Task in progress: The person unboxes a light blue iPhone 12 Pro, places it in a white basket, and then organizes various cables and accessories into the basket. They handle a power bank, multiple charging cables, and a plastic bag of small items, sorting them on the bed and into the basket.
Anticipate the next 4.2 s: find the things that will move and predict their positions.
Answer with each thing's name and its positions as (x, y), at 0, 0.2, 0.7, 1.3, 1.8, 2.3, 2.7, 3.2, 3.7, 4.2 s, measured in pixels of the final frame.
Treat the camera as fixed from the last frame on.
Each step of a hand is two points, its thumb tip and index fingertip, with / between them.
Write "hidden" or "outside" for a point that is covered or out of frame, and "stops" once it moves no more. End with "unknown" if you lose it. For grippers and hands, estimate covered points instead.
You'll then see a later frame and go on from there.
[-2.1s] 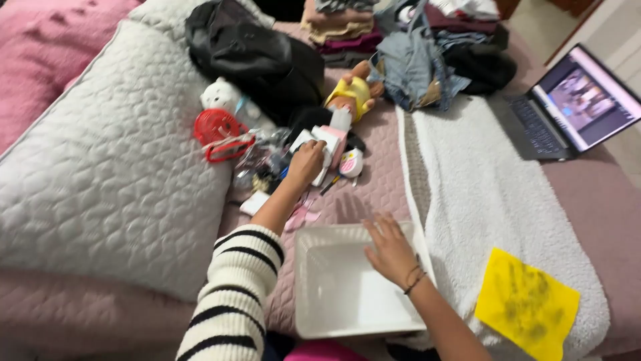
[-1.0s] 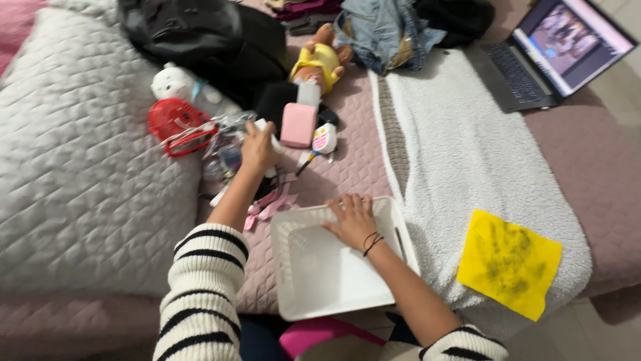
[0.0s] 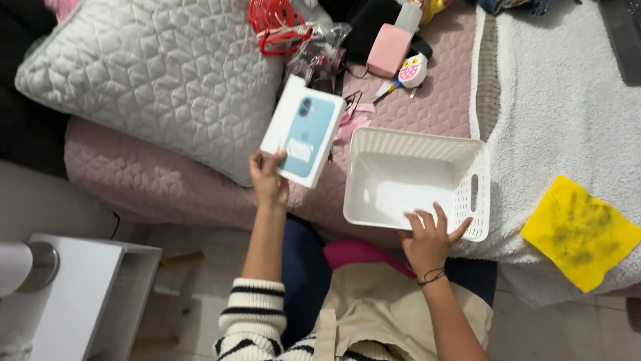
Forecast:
iPhone box (lid) with light blue phone picture: (309, 136) (319, 182) (375, 193) (365, 186) (390, 207) (396, 216) (399, 219) (391, 219) (383, 201) (415, 210)
plain white iPhone box (lid): (281, 115) (295, 162) (344, 174) (313, 168) stops
white perforated plastic basket: (417, 183) (442, 166) (509, 139) (498, 137) stops
left hand: (285, 148)/(264, 147) (297, 191)/(275, 191) (361, 204)/(338, 198) (330, 205)/(310, 190) (376, 211)/(368, 194) (377, 201)/(375, 182) (386, 204)/(380, 184) (369, 193)/(363, 191) (357, 179)/(367, 176) (333, 174)/(359, 166)
right hand: (403, 224)/(405, 219) (432, 216)/(424, 217) (484, 184)/(488, 174) (338, 196)/(380, 171) (402, 208)/(386, 194) (413, 218)/(391, 198) (414, 223)/(391, 199) (393, 220)/(381, 207) (375, 212)/(394, 182) (397, 227)/(435, 194)

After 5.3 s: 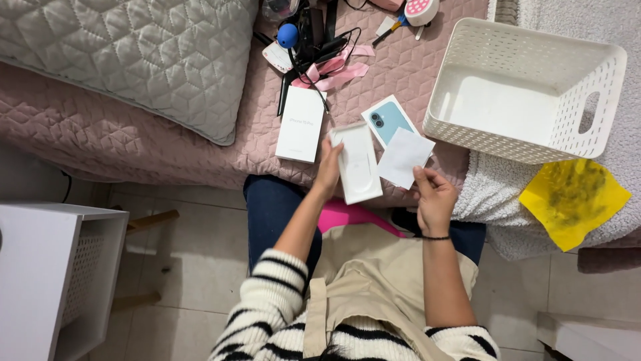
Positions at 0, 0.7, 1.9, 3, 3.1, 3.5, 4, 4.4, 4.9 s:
iPhone box (lid) with light blue phone picture: (392, 126) (392, 126) (392, 126) (392, 126) (392, 126) (392, 126) (392, 129) (395, 145) (353, 152)
folded printed paper receipt: (406, 158) (389, 199) (380, 192) (355, 172) (354, 166) (350, 153) (348, 155) (348, 155) hidden
left hand: (343, 143)/(336, 134) (391, 226)/(385, 191) (343, 169)/(348, 177) (352, 187)/(347, 162) (347, 178)/(345, 161) (339, 168)/(336, 151) (335, 169)/(336, 151) (338, 171)/(336, 152) (329, 165)/(334, 152)
right hand: (415, 167)/(417, 171) (384, 198)/(391, 211) (423, 183)/(431, 179) (366, 189)/(372, 186) (364, 180)/(371, 177) (356, 172)/(361, 171) (385, 161)/(406, 131) (377, 168)/(408, 141) (335, 183)/(366, 145)

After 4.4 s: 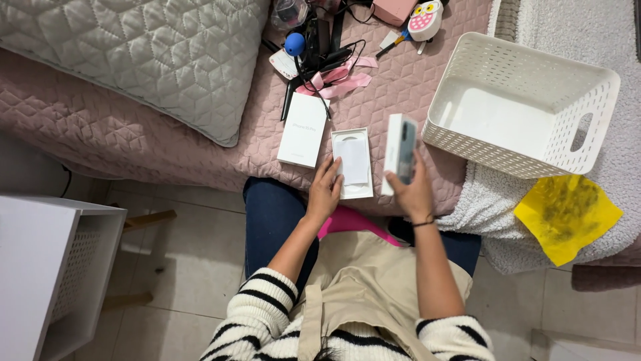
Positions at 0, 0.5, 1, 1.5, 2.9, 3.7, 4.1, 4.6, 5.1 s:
iPhone box (lid) with light blue phone picture: (400, 153) (357, 159) (361, 159) (361, 159) (393, 108) stops
plain white iPhone box (lid): (303, 129) (303, 129) (303, 129) (303, 129) (362, 185) (395, 176) (414, 181) (406, 189) (409, 191)
white phone box tray with coiled cable: hidden hidden hidden hidden hidden (335, 178) (342, 177) (335, 153) (335, 153)
folded white paper slip: hidden hidden hidden hidden hidden (387, 179) (409, 184) (401, 191) (405, 195)
left hand: (341, 177)/(340, 158) (332, 171)/(338, 158) (352, 168)/(341, 156) (353, 164)/(342, 157) (355, 180)/(363, 163) (317, 177)/(349, 160) (344, 188)/(340, 168) (339, 161)/(320, 141) (383, 196)/(383, 191)
right hand: (380, 176)/(412, 151) (338, 188)/(370, 153) (343, 192)/(371, 156) (352, 195)/(372, 157) (356, 200)/(378, 164) (404, 190)/(385, 168) (443, 196)/(396, 170) (415, 216)/(396, 177) (412, 224)/(400, 177)

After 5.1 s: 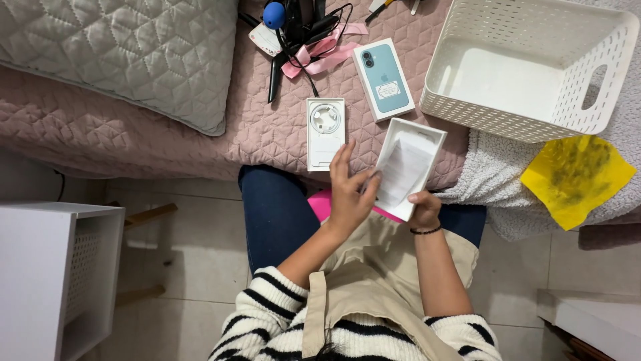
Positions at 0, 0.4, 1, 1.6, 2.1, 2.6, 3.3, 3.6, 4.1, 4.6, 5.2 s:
iPhone box (lid) with light blue phone picture: (384, 80) (384, 80) (384, 80) (384, 80) (384, 80) (384, 80) (384, 84) (365, 132) (343, 142) (337, 149) (262, 191)
plain white iPhone box (lid): (406, 168) (410, 168) (407, 174) (364, 143) (332, 129) (334, 140) (333, 145) (329, 139) (326, 154) (312, 163) (291, 179)
folded white paper slip: (401, 173) (322, 152) (330, 124) (325, 131) hidden hidden hidden hidden hidden hidden hidden
white perforated plastic basket: (527, 66) (527, 66) (527, 66) (527, 66) (527, 66) (527, 66) (527, 66) (527, 66) (527, 66) (527, 68) (388, 126)
left hand: (377, 176)/(376, 172) (331, 157)/(329, 160) (327, 148)/(329, 116) (320, 138)/(310, 119) (298, 140)/(301, 126) (324, 139)/(313, 132) (326, 142)/(315, 141) (317, 133)/(324, 132) (344, 147)/(325, 134) (336, 161)/(322, 142) (258, 181)/(261, 158)
right hand: (410, 203)/(395, 154) (419, 200)/(396, 153) (414, 198)/(405, 163) (355, 149)/(371, 125) (314, 156)/(345, 118) (318, 184)/(345, 133) (393, 102)/(398, 111) (377, 161)/(379, 150) (355, 167)/(372, 148) (485, 123)/(487, 122) (381, 193)/(373, 183)

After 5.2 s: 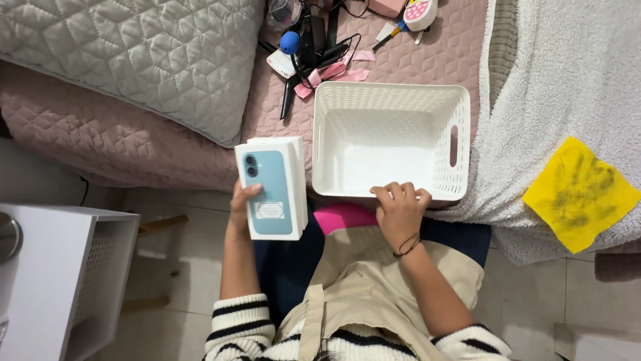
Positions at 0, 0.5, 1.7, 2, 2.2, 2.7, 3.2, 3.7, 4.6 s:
iPhone box (lid) with light blue phone picture: (268, 191) (365, 211) (417, 225) (433, 201) (447, 151) (447, 121) stops
plain white iPhone box (lid): (296, 186) hidden (433, 228) hidden hidden hidden hidden hidden hidden
white perforated plastic basket: (391, 141) (389, 213) (382, 215) (401, 187) (417, 135) (420, 123) stops
white perforated basket of accessories: hidden hidden hidden hidden hidden hidden hidden (114, 289) (182, 251)
left hand: (266, 183)/(270, 163) (367, 197)/(350, 178) (411, 210)/(392, 193) (424, 182)/(409, 169) (437, 135)/(419, 132) (273, 202)/(276, 193) (140, 281)/(119, 268) (128, 283)/(111, 280) (216, 281)/(219, 278)
right hand: (383, 205)/(375, 194) (373, 267)/(370, 264) (366, 272)/(364, 268) (383, 254)/(378, 244) (404, 196)/(398, 187) (316, 209)/(309, 198) (255, 257)/(237, 243) (253, 240)/(249, 227) (260, 200)/(263, 195)

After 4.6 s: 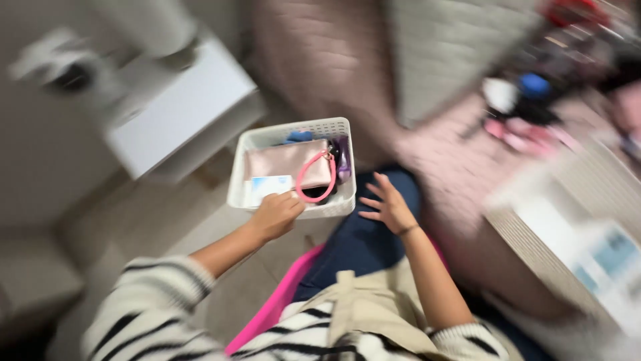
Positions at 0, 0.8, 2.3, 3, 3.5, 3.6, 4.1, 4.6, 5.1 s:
white perforated plastic basket: (571, 236) (571, 236) (571, 236) (571, 236) (571, 236) (571, 236) (571, 236) (571, 236) (601, 201)
white perforated basket of accessories: (292, 167) (454, 279) (464, 272) (464, 272) (429, 270) (424, 271) (439, 275) (620, 298) outside
metallic pink pouch: (288, 165) (476, 280) (462, 332) (607, 336) outside outside outside stops
small white and blue medicine box: (271, 190) (482, 252) (515, 286) outside outside outside outside outside hidden
black, blue and pink fabric item: (298, 137) (494, 306) (447, 277) outside outside outside outside stops
left hand: (296, 209)/(299, 209) (423, 254)/(405, 247) (434, 303)/(450, 293) (580, 299)/(609, 208) (395, 237)/(393, 222) (386, 234)/(384, 225) (406, 234)/(406, 224) (547, 196)/(563, 186) (526, 223)/(526, 216)
right hand: (382, 178)/(376, 173) outside/(453, 357) (437, 335)/(454, 299) outside outside outside (437, 354)/(439, 321) outside outside

